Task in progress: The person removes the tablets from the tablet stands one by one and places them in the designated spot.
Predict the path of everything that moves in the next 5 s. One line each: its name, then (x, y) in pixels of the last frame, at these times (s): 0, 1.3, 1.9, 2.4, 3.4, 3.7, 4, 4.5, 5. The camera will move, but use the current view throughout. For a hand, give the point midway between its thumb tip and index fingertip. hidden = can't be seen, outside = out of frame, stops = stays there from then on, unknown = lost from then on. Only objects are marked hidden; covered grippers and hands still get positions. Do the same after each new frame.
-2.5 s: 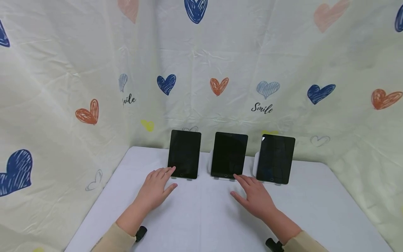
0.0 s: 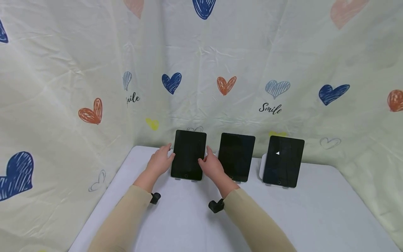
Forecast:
black tablet: (189, 155) (189, 155) (189, 155) (188, 161) (185, 205) (185, 215) (185, 221) (185, 229) (186, 235)
left hand: (177, 149) (178, 149) (177, 149) (175, 153) (170, 190) (168, 199) (169, 202) stops
right hand: (208, 153) (209, 152) (209, 151) (209, 155) (207, 191) (205, 199) (204, 204) (203, 208) (204, 209)

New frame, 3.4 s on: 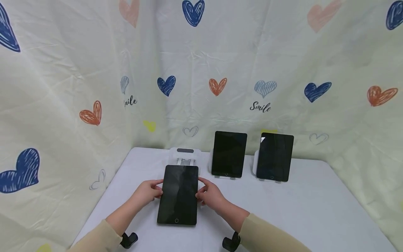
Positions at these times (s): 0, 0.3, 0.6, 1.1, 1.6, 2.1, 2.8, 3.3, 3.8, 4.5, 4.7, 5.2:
black tablet: (179, 194) (179, 202) (178, 207) (178, 214) (179, 219) (190, 211) stops
left hand: (167, 187) (166, 195) (166, 199) (165, 202) (165, 202) (169, 193) (188, 174) (196, 165) (206, 159) (218, 149) stops
right hand: (202, 187) (200, 194) (200, 199) (199, 203) (200, 204) (204, 200) (232, 181) (252, 171) (259, 165) (254, 152) (251, 153) (249, 153)

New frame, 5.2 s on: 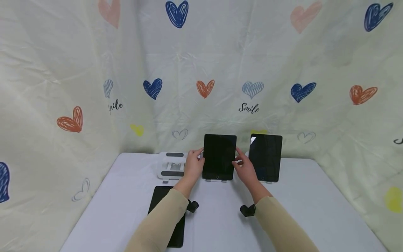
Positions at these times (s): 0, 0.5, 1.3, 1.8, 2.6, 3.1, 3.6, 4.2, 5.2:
black tablet: (219, 157) (219, 157) (220, 157) (221, 157) (220, 173) (219, 189) (219, 203) (222, 212) (222, 213)
left hand: (209, 152) (209, 153) (209, 152) (209, 151) (209, 164) (207, 180) (206, 194) (209, 205) (209, 207)
right hand: (240, 154) (241, 155) (242, 154) (243, 154) (243, 167) (242, 182) (242, 195) (243, 205) (243, 207)

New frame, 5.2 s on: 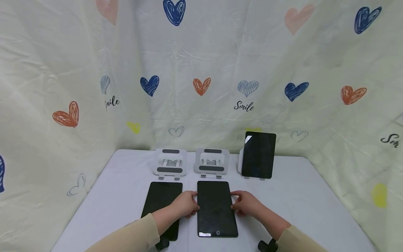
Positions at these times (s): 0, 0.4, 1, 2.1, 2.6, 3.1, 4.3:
left hand: (204, 202) (204, 200) (209, 184) (245, 158) (249, 151) stops
right hand: (237, 203) (239, 200) (247, 190) (280, 157) (281, 151) (279, 151) (283, 153)

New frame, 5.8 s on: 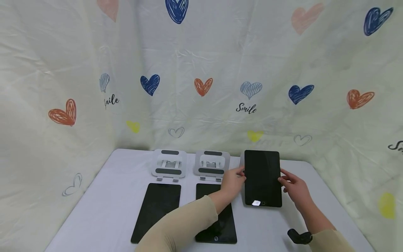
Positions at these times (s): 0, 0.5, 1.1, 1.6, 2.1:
black tablet: (263, 178) (262, 192) (265, 204) (268, 213) (269, 215)
left hand: (251, 171) (250, 185) (251, 198) (254, 209) (255, 214)
right hand: (286, 174) (286, 187) (287, 199) (289, 208) (290, 210)

